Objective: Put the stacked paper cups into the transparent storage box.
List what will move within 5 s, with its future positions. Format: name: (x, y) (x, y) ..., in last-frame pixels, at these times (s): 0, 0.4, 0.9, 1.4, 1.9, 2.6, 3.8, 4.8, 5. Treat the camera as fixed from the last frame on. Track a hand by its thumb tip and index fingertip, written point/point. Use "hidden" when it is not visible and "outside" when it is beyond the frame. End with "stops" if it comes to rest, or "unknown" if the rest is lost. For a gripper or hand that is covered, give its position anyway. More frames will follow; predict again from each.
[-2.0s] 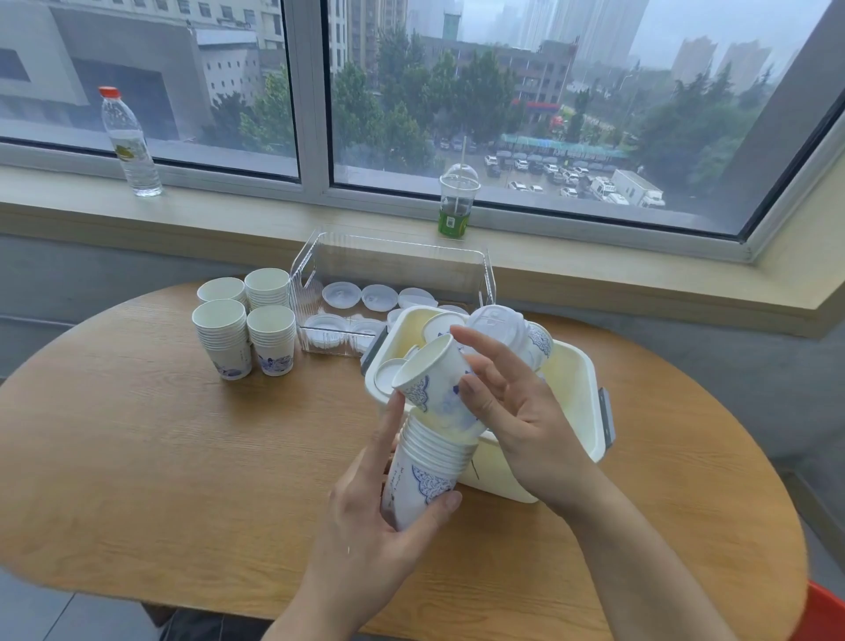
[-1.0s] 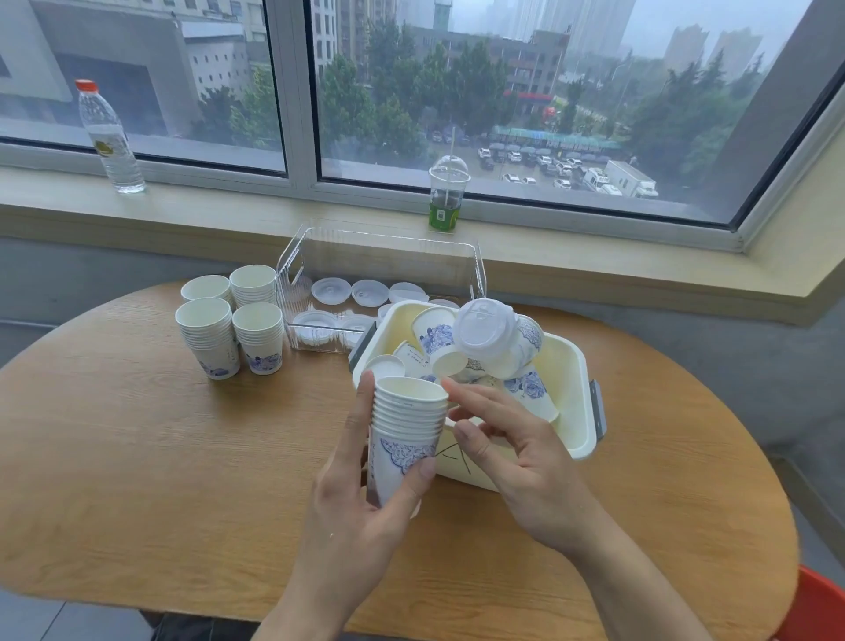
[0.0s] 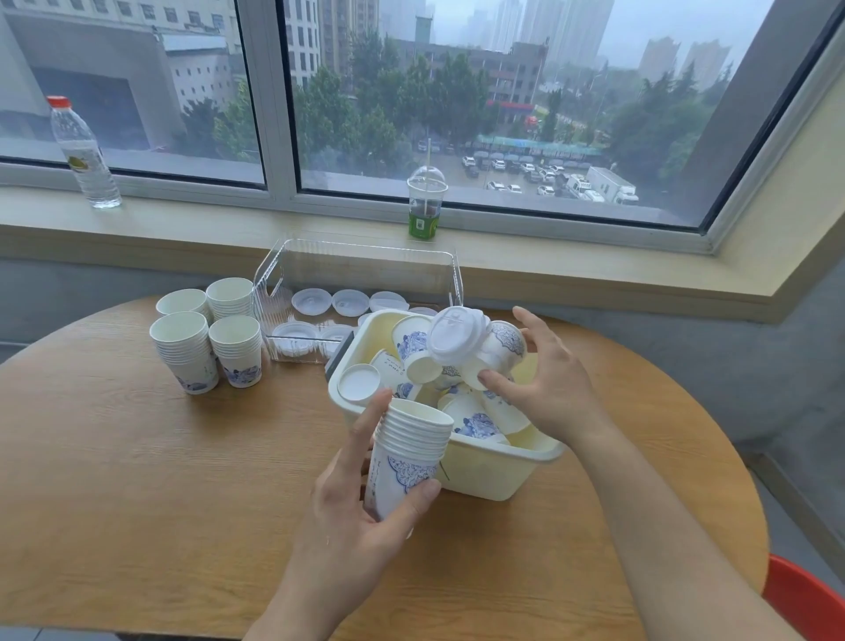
stack of blue-patterned paper cups: (407, 460) (416, 462) (413, 469) (397, 460) (393, 447) (342, 445) (324, 443) (214, 427) (203, 424)
blue-patterned paper cup: (495, 352) (520, 360) (444, 380) (413, 386) hidden hidden hidden hidden hidden
blue-patterned paper cup: (417, 348) (417, 348) (417, 348) (417, 348) (417, 348) (409, 347) (340, 343) hidden hidden
left hand: (437, 497)/(394, 394) (447, 499)/(404, 398) (444, 498)/(397, 397) (430, 488)/(377, 392) (425, 486)/(366, 380) (382, 485)/(320, 389) (366, 481)/(292, 383) (244, 444)/(157, 373) (228, 435)/(163, 379)
right hand: (479, 376)/(515, 309) (509, 391)/(548, 310) (447, 415)/(448, 353) (433, 424)/(416, 381) (432, 422)/(417, 384) (415, 336)/(426, 311) (342, 356)/(362, 295) (220, 397)/(232, 357) (201, 402)/(218, 358)

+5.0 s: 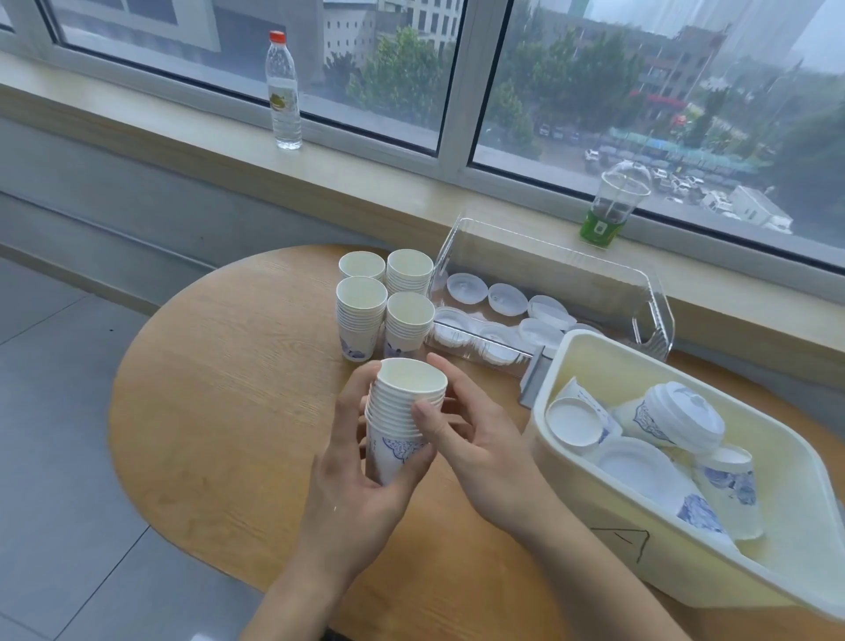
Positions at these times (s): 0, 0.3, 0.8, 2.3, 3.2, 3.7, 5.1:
stack of blue-patterned paper cups: (401, 420) (365, 374) (294, 316) (320, 311) stops
stack of blue-patterned paper cups: (700, 519) (700, 519) (700, 519) (700, 519) (651, 483) (683, 446) (521, 462)
blue-patterned paper cup: hidden hidden hidden hidden (707, 486) (707, 486) (614, 444)
left hand: (434, 446)/(378, 363) (390, 393)/(345, 337) (315, 333)/(268, 284) (476, 407)/(458, 350) (588, 503)/(588, 456) (628, 504)/(609, 446) (571, 490)/(525, 408)
right hand: (417, 404)/(425, 351) (377, 383)/(398, 335) (403, 345)/(426, 306) (548, 404)/(562, 361) (678, 499)/(679, 453) (732, 476)/(731, 425) (585, 452)/(582, 394)

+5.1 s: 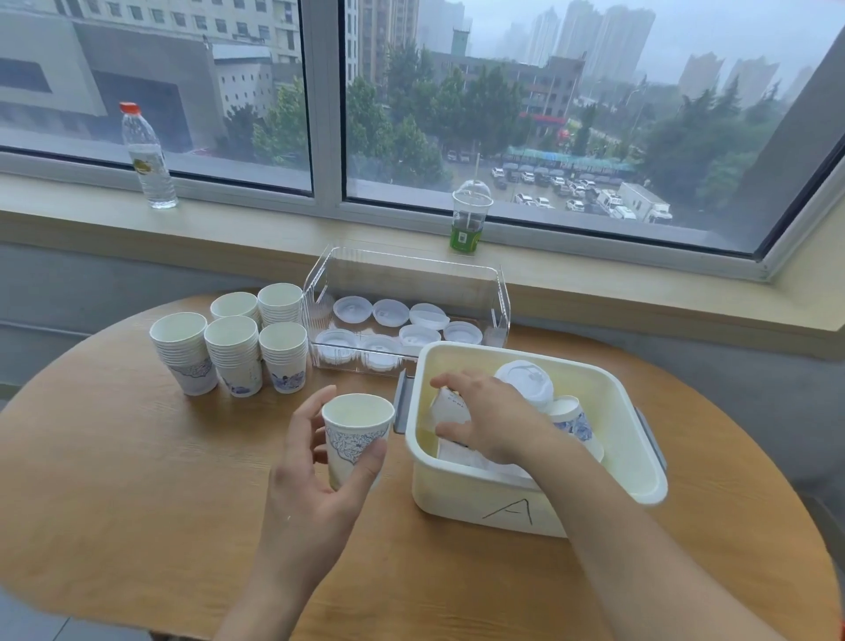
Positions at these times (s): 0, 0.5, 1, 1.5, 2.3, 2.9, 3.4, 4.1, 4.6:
stack of blue-patterned paper cups: (357, 439) (357, 441) (397, 447) (428, 459) (446, 451) (463, 462) (471, 468) (478, 484) (470, 492)
blue-patterned paper cup: (449, 410) (450, 404) (480, 365) (450, 394) hidden hidden hidden hidden hidden
blue-patterned paper cup: (574, 426) (574, 426) (574, 426) (574, 426) (570, 422) (566, 420) (582, 419) (485, 381) (470, 409)
left hand: (384, 448)/(345, 392) (387, 451)/(346, 392) (431, 460)/(385, 399) (459, 468)/(412, 391) (468, 470)/(432, 387) (486, 472)/(444, 397) (488, 486)/(452, 405) (499, 502)/(448, 401) (490, 501)/(439, 395)
right hand: (433, 423)/(430, 377) (435, 416)/(436, 370) (481, 353)/(496, 316) (457, 405)/(468, 362) (501, 427)/(508, 381) (547, 422)/(559, 377) (565, 408)/(583, 364) (522, 433)/(532, 389) (514, 430)/(500, 419)

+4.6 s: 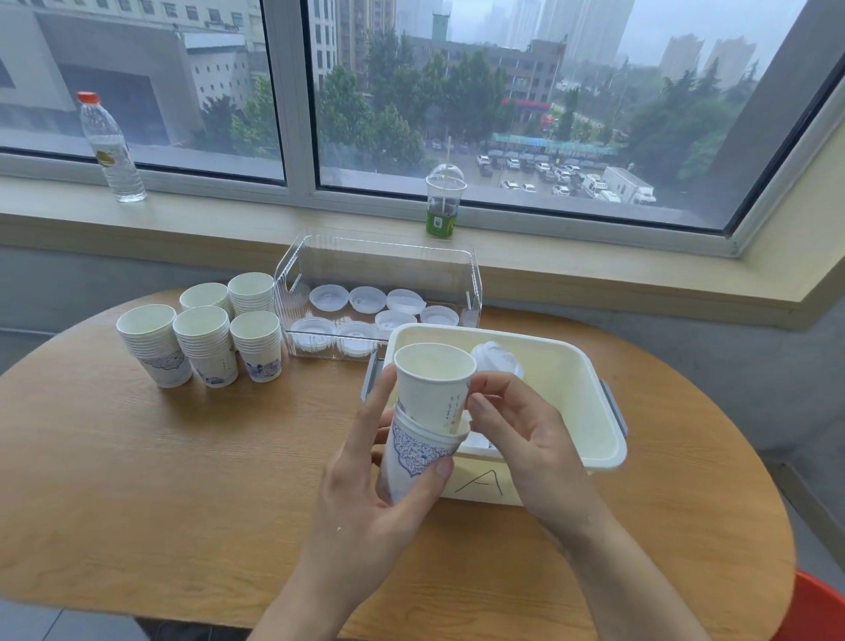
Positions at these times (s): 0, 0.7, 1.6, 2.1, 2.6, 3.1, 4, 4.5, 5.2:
stack of blue-patterned paper cups: (417, 456) (387, 439) (385, 443) (402, 445) (379, 440) (361, 438) (397, 458) (396, 449) (392, 444)
blue-patterned paper cup: (472, 380) (472, 380) (486, 379) (438, 377) (438, 377) (439, 381) (428, 407) hidden hidden
white plastic cup lid: (496, 359) (491, 366) (518, 361) (505, 363) (491, 403) hidden hidden hidden (477, 403)
left hand: (448, 469)/(398, 370) (420, 457)/(370, 373) (415, 467)/(379, 387) (428, 472)/(398, 389) (407, 467)/(367, 385) (393, 459)/(350, 383) (429, 486)/(384, 391) (421, 475)/(380, 389) (418, 473)/(378, 390)
right hand: (471, 401)/(460, 392) (504, 382)/(505, 371) (500, 373)/(518, 345) (497, 389)/(510, 350) (477, 405)/(489, 360) (435, 396)/(438, 342) (437, 433)/(453, 346) (457, 424)/(465, 355) (476, 419)/(483, 368)

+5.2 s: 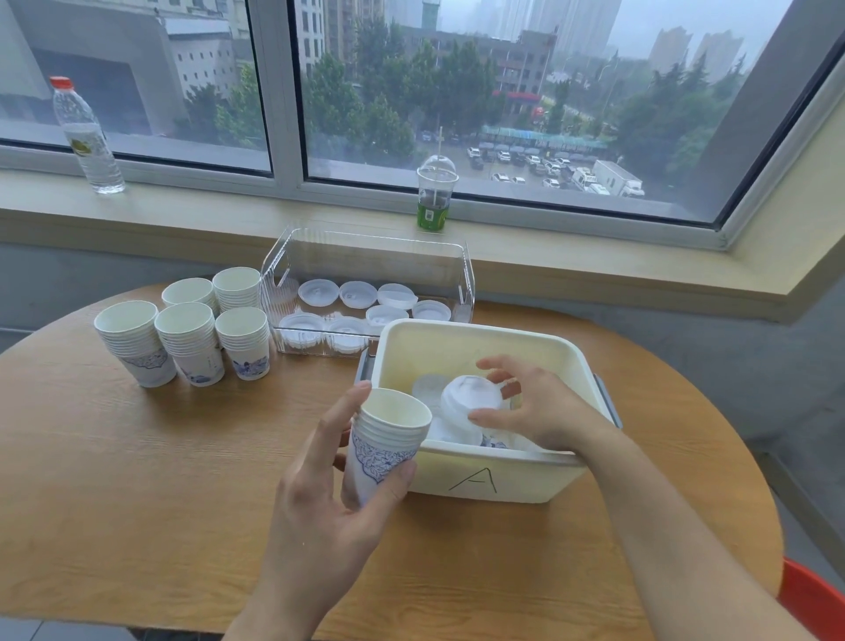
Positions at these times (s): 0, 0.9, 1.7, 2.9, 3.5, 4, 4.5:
white plastic cup lid: (471, 400) (436, 378) stops
blue-patterned paper cup: hidden (492, 422) (500, 371) hidden hidden hidden hidden
blue-patterned paper cup: hidden hidden (512, 416) (512, 416) (506, 407) (506, 399) (432, 368)
right hand: (470, 417)/(477, 364) (491, 414)/(483, 406) (533, 351)/(530, 355) (503, 376)/(502, 354) (503, 421)/(490, 377) (501, 417)/(496, 365) (466, 385)/(461, 315)

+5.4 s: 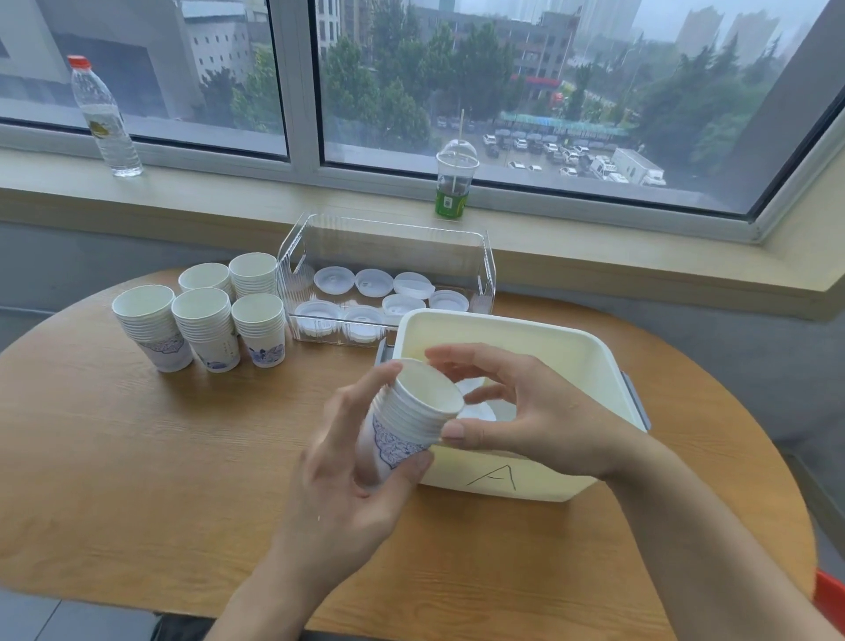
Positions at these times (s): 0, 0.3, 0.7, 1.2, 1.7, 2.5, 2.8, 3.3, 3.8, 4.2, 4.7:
stack of blue-patterned paper cups: (405, 420) (372, 375) (365, 376) (353, 383) (347, 394) (370, 410) (377, 435) (353, 416) (259, 410) (182, 404) (122, 363)
blue-patterned paper cup: hidden (433, 411) (433, 411) (433, 411) (433, 411) (449, 292) (399, 343) hidden hidden hidden hidden
large white plastic lid: (470, 416) (470, 416) (489, 421) (503, 406) (509, 406) (517, 407) stops
left hand: (425, 456)/(397, 370) (397, 400)/(355, 328) (385, 403)/(344, 329) (376, 409)/(333, 338) (370, 423)/(329, 350) (398, 448)/(346, 352) (408, 464)/(357, 359) (376, 468)/(322, 367) (285, 440)/(220, 354) (207, 433)/(139, 357) (149, 378)/(75, 331)
right hand: (446, 427)/(430, 353) (453, 423)/(450, 367) (494, 399)/(480, 380) (477, 396)/(466, 367) (428, 436)/(407, 396) (483, 305)/(486, 246) (419, 366)/(432, 290) (370, 405)/(381, 332) (270, 409)/(291, 342) (184, 408)/(215, 342) (230, 339)/(266, 294)

